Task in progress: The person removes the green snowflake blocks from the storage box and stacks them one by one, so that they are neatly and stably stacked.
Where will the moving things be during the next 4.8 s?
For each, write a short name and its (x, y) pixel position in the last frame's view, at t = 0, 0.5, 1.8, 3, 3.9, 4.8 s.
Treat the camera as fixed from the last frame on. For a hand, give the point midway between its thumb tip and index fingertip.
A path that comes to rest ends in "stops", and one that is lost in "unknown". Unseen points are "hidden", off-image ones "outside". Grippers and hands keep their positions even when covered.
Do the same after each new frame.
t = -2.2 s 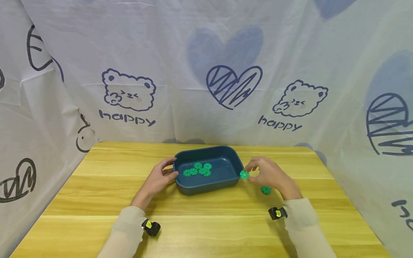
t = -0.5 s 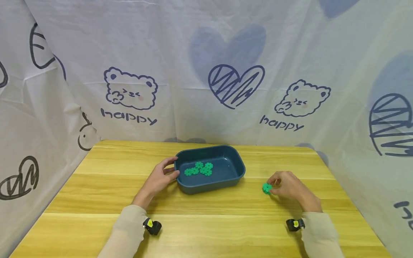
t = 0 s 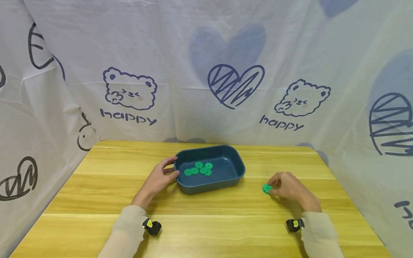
right hand: (264, 186) (264, 187) (250, 172) (209, 169) (201, 169) (201, 170)

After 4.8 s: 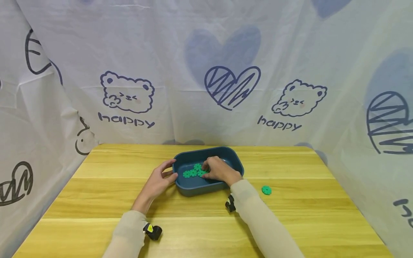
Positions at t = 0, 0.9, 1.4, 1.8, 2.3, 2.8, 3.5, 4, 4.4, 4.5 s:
green snowflake block: (201, 173) (201, 173) (201, 174) (202, 173) (216, 169) (244, 175) (266, 184) (267, 187) stops
right hand: (200, 171) (198, 172) (198, 173) (200, 171) (213, 168) (240, 174) (260, 182) (262, 184) stops

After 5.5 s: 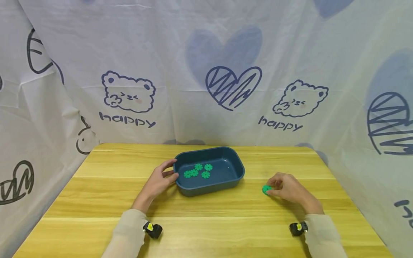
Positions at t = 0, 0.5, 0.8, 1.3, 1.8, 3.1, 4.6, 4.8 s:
right hand: (262, 186) (262, 187) (262, 187) (262, 187) (262, 188) (231, 170) (204, 173) (203, 173)

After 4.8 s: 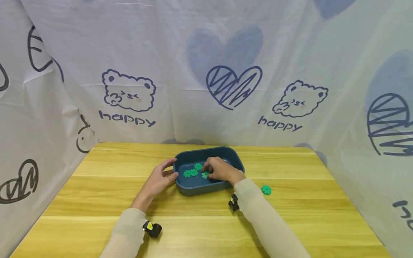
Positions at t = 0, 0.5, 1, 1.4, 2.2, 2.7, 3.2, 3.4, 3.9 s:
green snowflake block: (205, 175) (206, 176) (208, 174) (215, 171) (241, 173) (257, 177) (264, 181) (266, 183) (267, 187)
right hand: (203, 172) (203, 175) (205, 172) (212, 170) (237, 172) (251, 176) (258, 179) (260, 181) (261, 183)

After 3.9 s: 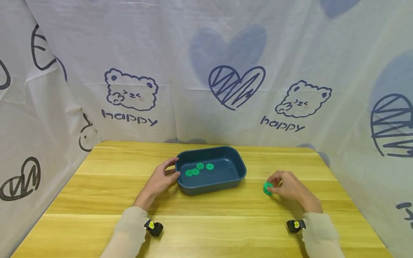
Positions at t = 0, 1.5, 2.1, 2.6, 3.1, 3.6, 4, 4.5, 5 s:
green snowflake block: (268, 187) (279, 203) (278, 203) (278, 205) (277, 204) (278, 206) (277, 207) (276, 197) (268, 188)
right hand: (263, 184) (272, 196) (274, 202) (275, 202) (272, 202) (272, 204) (272, 205) (272, 195) (265, 186)

